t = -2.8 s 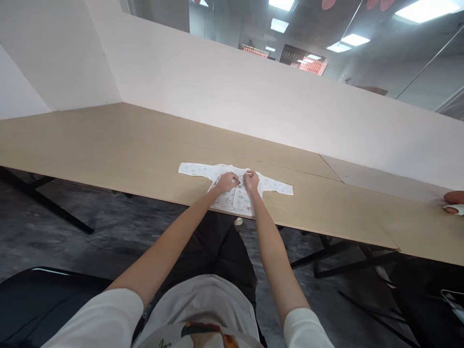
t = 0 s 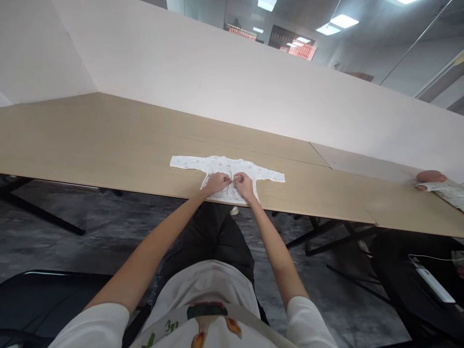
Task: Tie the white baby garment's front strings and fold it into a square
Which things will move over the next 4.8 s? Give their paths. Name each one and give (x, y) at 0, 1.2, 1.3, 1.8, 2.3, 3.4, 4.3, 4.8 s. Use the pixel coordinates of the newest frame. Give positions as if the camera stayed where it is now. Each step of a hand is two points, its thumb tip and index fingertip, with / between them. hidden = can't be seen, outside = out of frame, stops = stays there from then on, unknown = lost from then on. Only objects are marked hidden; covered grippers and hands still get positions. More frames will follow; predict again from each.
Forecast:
left hand: (231, 181)/(230, 183) (230, 181)/(232, 183) (229, 182)/(232, 183) (232, 183)/(232, 182) (229, 183)/(230, 183) (227, 182)/(230, 182) (231, 165)/(234, 165) (231, 164)/(234, 164)
right hand: (237, 179)/(235, 176) (234, 182)/(234, 180) (232, 181)/(233, 180) (235, 182)/(235, 179) (240, 181)/(239, 177) (246, 164)/(242, 165) (236, 167)/(234, 166) (238, 166)/(232, 166)

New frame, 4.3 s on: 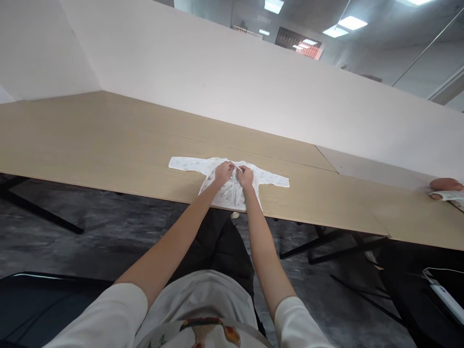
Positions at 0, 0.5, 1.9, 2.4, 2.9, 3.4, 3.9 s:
left hand: (233, 167)/(236, 168) (233, 167)/(236, 166) (229, 163)/(231, 164) (230, 175)/(231, 176) (232, 177)/(235, 178) stops
right hand: (238, 169)/(236, 169) (240, 168)/(234, 168) (238, 171)/(234, 170) (234, 175)/(234, 175) stops

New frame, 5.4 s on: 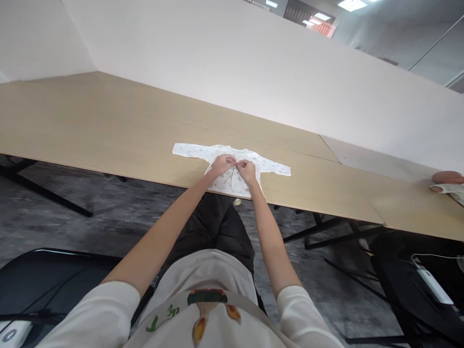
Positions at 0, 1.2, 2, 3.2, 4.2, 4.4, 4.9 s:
left hand: (235, 163)/(236, 162) (232, 164)/(234, 159) (233, 163)/(235, 161) (235, 174)/(236, 176) (236, 172)/(238, 170) stops
right hand: (236, 164)/(236, 165) (238, 164)/(236, 166) (240, 162)/(237, 165) (237, 167)/(236, 169) (241, 173)/(238, 168) stops

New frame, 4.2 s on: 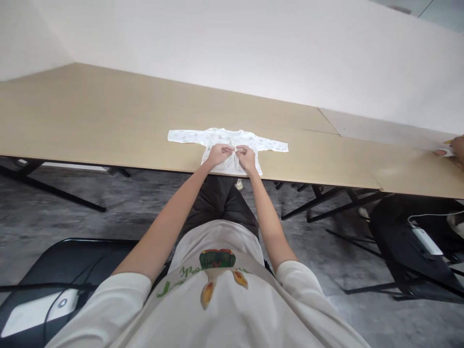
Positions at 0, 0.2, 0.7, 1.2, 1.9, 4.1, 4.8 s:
left hand: (232, 152)/(235, 150) (233, 152)/(234, 150) (234, 152)/(234, 150) (235, 151)/(233, 150) (233, 153)/(234, 150) (234, 156)/(235, 146) (205, 135)/(201, 131)
right hand: (238, 153)/(235, 148) (238, 153)/(235, 148) (238, 153)/(235, 149) (236, 153)/(234, 149) (236, 156)/(236, 150) (280, 113)/(268, 116) (256, 134)/(257, 136)

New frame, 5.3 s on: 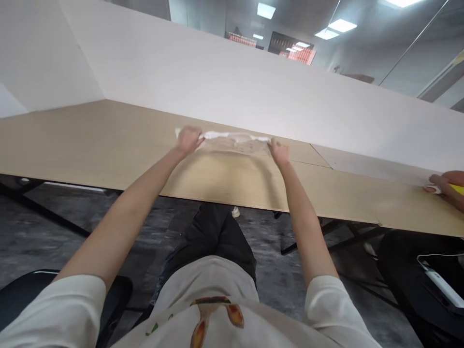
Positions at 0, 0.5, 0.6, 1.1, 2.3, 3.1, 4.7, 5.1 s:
white baby garment: (233, 144) (231, 175) (231, 175) (224, 175) (227, 176) (231, 177) (225, 174) (224, 175)
left hand: (202, 137)/(199, 135) (180, 172)/(186, 168) (175, 170)/(178, 167) (156, 163)/(155, 157) (171, 170)/(168, 159) (217, 182)/(223, 177) (203, 160)/(204, 160) (204, 165)/(204, 166)

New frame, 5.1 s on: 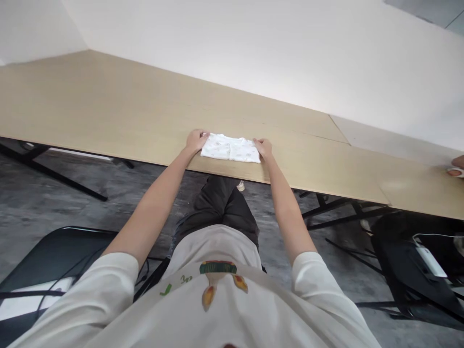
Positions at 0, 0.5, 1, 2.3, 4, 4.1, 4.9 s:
white baby garment: (231, 148) (230, 150) (231, 146) (232, 149) (238, 155) stops
left hand: (208, 135)/(208, 136) (209, 138)/(207, 134) (209, 133)/(206, 130) (206, 135)/(209, 136) (213, 131)/(206, 129) (206, 136)/(199, 133) (195, 124)/(194, 121)
right hand: (255, 141)/(255, 145) (255, 144)/(257, 142) (257, 138)/(260, 140) (260, 141)/(257, 144) (272, 144)/(281, 143) (278, 151)/(283, 148) (289, 143)/(286, 136)

